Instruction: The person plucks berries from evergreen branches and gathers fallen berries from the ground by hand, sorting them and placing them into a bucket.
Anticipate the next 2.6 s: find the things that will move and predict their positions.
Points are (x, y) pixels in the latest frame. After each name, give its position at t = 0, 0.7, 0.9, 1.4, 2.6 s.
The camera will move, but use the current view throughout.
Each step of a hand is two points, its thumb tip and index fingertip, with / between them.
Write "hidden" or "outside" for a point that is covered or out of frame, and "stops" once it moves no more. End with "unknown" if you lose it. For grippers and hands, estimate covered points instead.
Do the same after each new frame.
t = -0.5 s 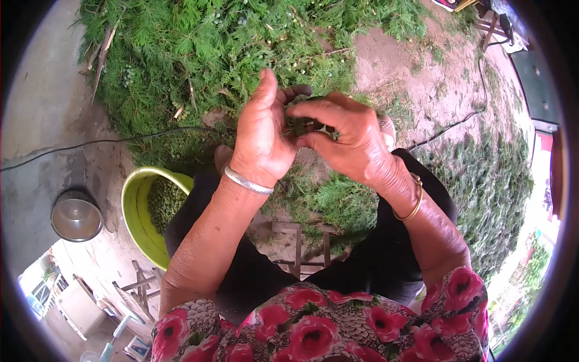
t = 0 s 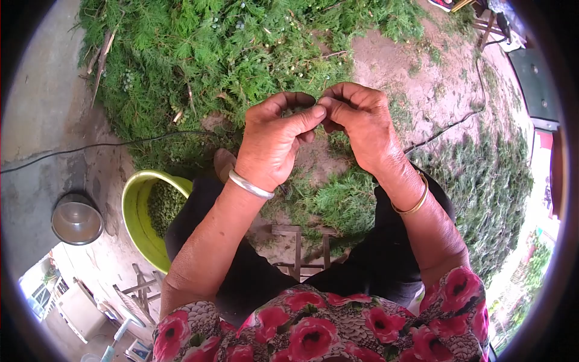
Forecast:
handful of blue-green berries: (220, 133) (143, 140) hidden hidden hidden
left hand: (317, 105)/(315, 101) (134, 128)/(140, 128) (151, 229)/(144, 216) (238, 112)/(233, 101) (170, 196)/(168, 187)
right hand: (321, 101)/(321, 106) (344, 123)/(352, 126) (354, 113)/(359, 119) (365, 100)/(367, 106) (361, 93)/(362, 98)

